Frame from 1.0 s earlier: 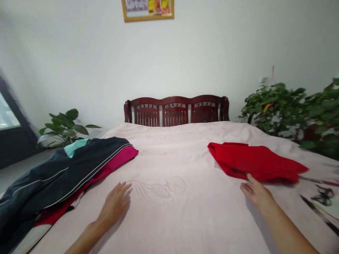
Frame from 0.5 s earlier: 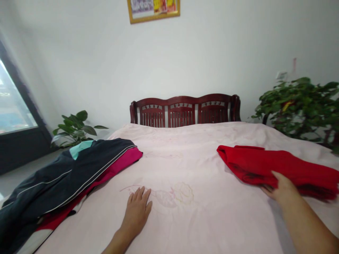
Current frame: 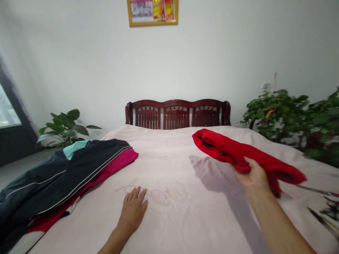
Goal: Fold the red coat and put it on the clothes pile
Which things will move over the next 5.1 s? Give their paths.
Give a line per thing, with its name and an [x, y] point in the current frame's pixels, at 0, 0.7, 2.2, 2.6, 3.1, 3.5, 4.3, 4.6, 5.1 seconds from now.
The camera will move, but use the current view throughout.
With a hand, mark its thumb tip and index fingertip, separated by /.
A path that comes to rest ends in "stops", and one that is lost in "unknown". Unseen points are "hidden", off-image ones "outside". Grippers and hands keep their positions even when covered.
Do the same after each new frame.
red coat: [248, 159] [190, 209] [183, 190] [186, 194] [185, 189] [185, 192] [185, 197] [184, 195] [186, 188]
left hand: [144, 200]/[146, 190] [144, 207]/[147, 191] [146, 198]/[148, 189] [151, 180]/[156, 173] [167, 158]/[168, 157] unknown
right hand: [243, 155]/[242, 150] [203, 233]/outside [214, 149]/[210, 147] [221, 180]/[219, 178] [215, 186]/[213, 178] [210, 191]/[206, 180] [266, 215]/[252, 205] [263, 205]/[242, 193] [237, 170]/[234, 168]

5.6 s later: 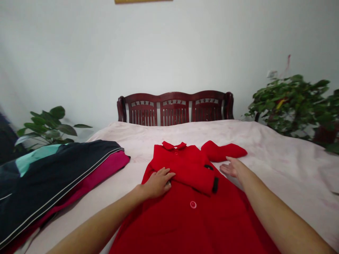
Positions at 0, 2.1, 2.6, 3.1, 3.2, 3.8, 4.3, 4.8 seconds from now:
red coat: [190, 201] [158, 211] [9, 165] outside stops
right hand: [224, 157]/[225, 159] outside/[147, 243] [144, 226]/[139, 215] outside/[174, 239] outside/[179, 236] [209, 244]/[208, 221] [211, 245]/[208, 222] [212, 246]/[208, 223]

